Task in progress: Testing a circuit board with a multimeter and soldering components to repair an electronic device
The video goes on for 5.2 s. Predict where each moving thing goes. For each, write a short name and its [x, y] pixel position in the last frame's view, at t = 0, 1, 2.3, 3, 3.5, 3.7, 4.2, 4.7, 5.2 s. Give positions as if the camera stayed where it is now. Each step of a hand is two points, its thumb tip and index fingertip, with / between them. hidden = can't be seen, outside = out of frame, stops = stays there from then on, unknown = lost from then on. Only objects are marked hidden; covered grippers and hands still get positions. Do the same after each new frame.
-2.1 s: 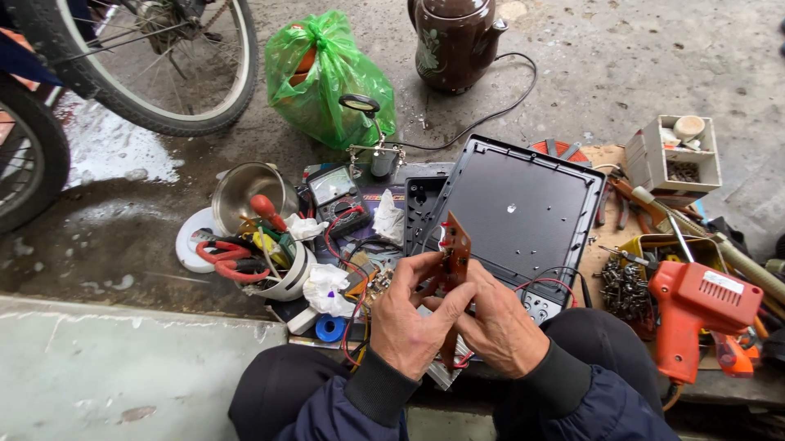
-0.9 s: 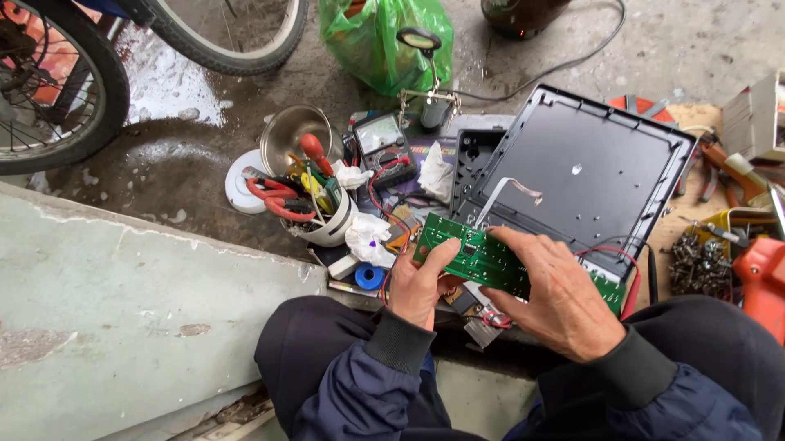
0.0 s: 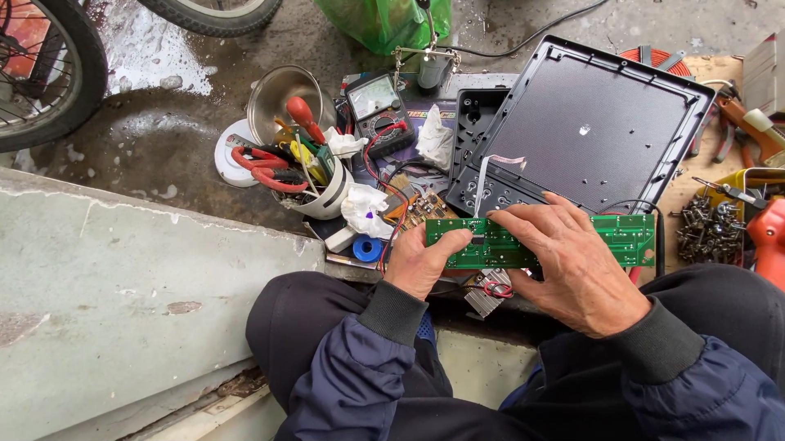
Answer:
long green circuit board: [530, 243] [528, 247] [494, 241] [486, 276] [497, 260] [494, 264] [477, 268] [481, 285] [470, 271]
orange soldering gun: [770, 235] [770, 235] [770, 235] [770, 235] [770, 235] [770, 235] outside outside outside
left hand: [461, 237]/[462, 235] [461, 235]/[467, 236] [445, 188]/[456, 183] [466, 186]/[474, 192] [499, 163]/[504, 169] [513, 169]/[517, 168] [493, 177]/[497, 175] [502, 178]/[508, 188] [480, 179]/[491, 188]
right hand: [515, 277]/[494, 214] [518, 278]/[492, 216] [465, 265]/[518, 196] [451, 274]/[532, 224] outside outside [729, 230]/[707, 238] [774, 404]/outside [695, 357]/[739, 342]

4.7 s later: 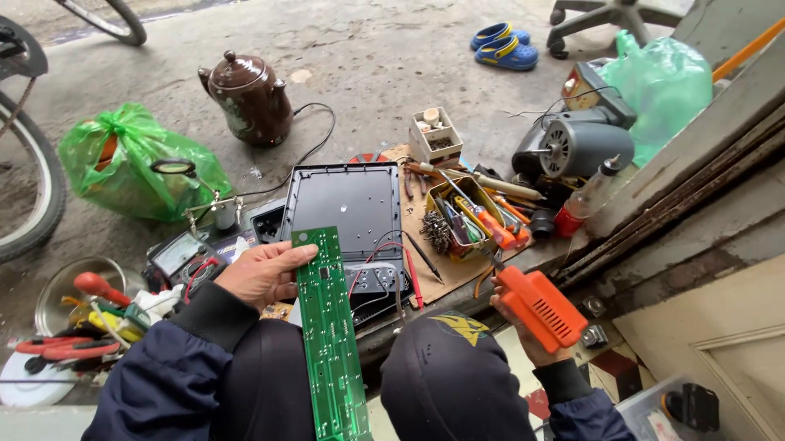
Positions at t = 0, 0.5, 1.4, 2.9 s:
long green circuit board: [329, 337] [315, 347] [317, 349] [389, 325]
orange soldering gun: [540, 309] [530, 315] [497, 307] [564, 252]
left hand: [306, 251]/[316, 257] [292, 258]/[307, 263] [282, 265]/[298, 258] [312, 261]/[321, 258]
right hand: [527, 316]/[521, 275] [490, 315]/[504, 292] [483, 314]/[484, 279] [575, 186]/[554, 211]

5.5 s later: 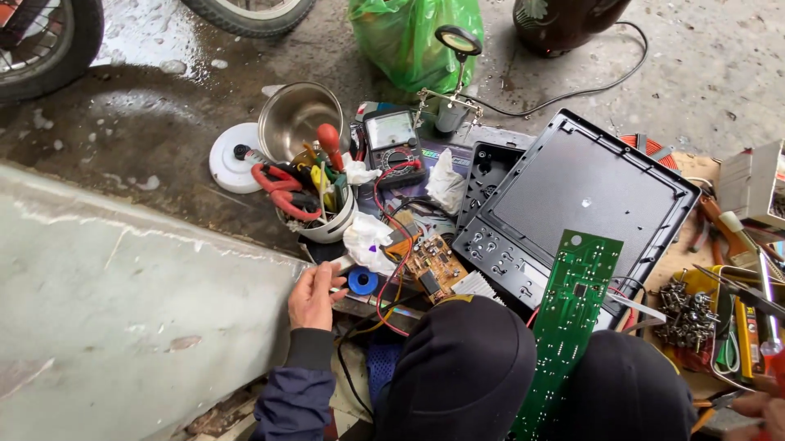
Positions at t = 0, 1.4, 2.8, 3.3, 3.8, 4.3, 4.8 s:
orange soldering gun: [775, 374] [777, 416] outside outside outside outside outside
blue spool of solder wire: [362, 281] [342, 300] hidden hidden [549, 399] [574, 437] outside
left hand: [325, 268]/[335, 269] [339, 316]/[328, 276] [512, 368]/[501, 350] [522, 365]/[508, 349] [564, 401]/[545, 393] [617, 440]/[602, 433] [633, 437]/[631, 432]
right hand: [740, 418]/[740, 405] [688, 402]/[702, 384] [694, 406]/[697, 382] [694, 406]/[694, 385] [695, 419]/[700, 394] [699, 437]/[692, 395] [692, 428]/[674, 373]

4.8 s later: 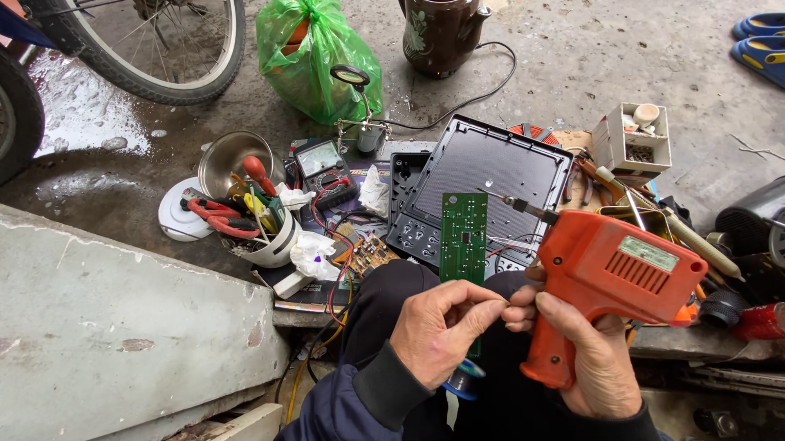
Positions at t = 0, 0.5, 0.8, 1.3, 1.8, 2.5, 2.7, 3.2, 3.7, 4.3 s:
orange soldering gun: [616, 269] [643, 280] [624, 305] [581, 295] [584, 295] [594, 299] stops
blue spool of solder wire: [464, 379] [441, 310] stops
left hand: [498, 313]/[499, 312] [442, 242]/[435, 248] [439, 240]/[431, 249] [430, 242]/[421, 244] stops
right hand: [549, 302]/[539, 272] [565, 301]/[568, 281] [551, 315]/[556, 292] [524, 314]/[524, 319] [526, 317]/[526, 323] [536, 320]/[534, 325] [535, 320]/[536, 308] [537, 320]/[535, 304] [537, 320]/[535, 319] [538, 319]/[536, 319]

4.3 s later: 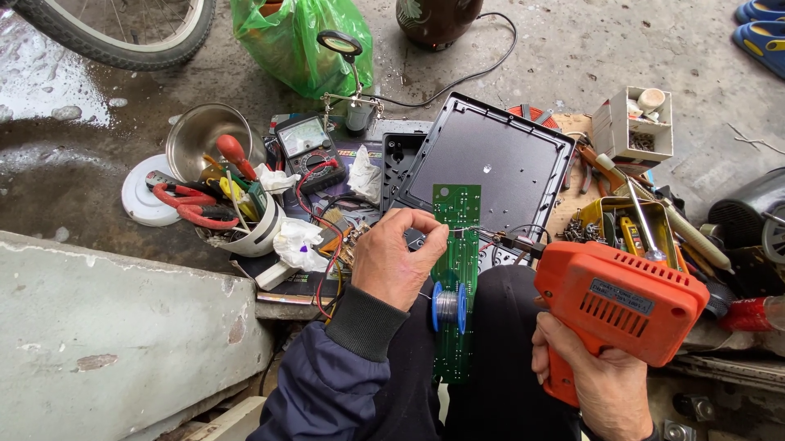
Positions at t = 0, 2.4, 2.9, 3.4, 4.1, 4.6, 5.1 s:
orange soldering gun: [617, 303] [694, 167] [691, 170] [705, 171] [717, 171] [709, 175] [713, 178]
blue spool of solder wire: [449, 306] [316, 228] stops
right hand: [552, 323]/[548, 322] [651, 187]/[651, 205] [646, 187]/[645, 208] [662, 185]/[660, 207] [672, 182]/[667, 204] [667, 189]/[663, 209] [670, 189]/[665, 213]

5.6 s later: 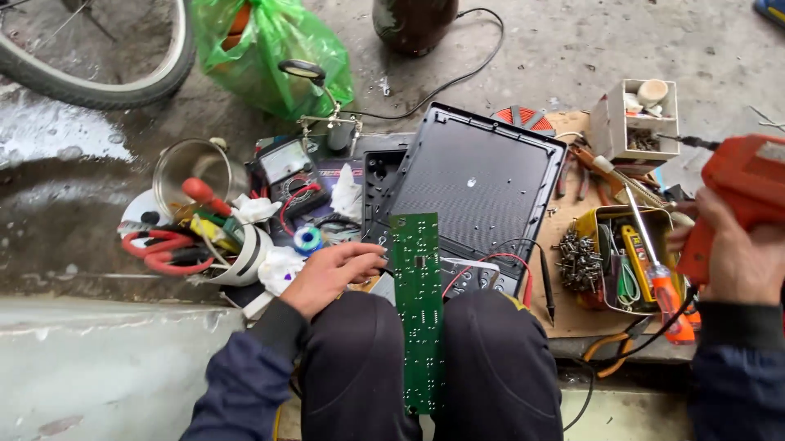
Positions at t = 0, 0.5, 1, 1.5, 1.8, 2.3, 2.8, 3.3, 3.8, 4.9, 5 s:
long green circuit board: [420, 311] [420, 319] [415, 321] [414, 321] [412, 321] [411, 321] [410, 328] [410, 332] stops
orange soldering gun: [746, 186] [595, 327] [571, 344] [557, 338] [560, 337] [564, 338] [586, 361] [588, 364] [577, 357] stops
left hand: [369, 259]/[382, 254] [413, 250]/[425, 251] [416, 256]/[426, 254] [416, 255]/[429, 251] [413, 254]/[425, 253] [413, 259]/[423, 261] [417, 250]/[419, 262] [412, 251]/[423, 253] [418, 253]/[436, 257] [410, 256]/[423, 260] [409, 256]/[425, 261]
right hand: [706, 195]/[709, 192] [529, 350]/[526, 344] [506, 362]/[505, 354] [498, 359]/[497, 354] [500, 356]/[503, 351] [502, 357]/[503, 356] [517, 373]/[527, 355] [517, 377]/[520, 369] [509, 372]/[512, 367] stops

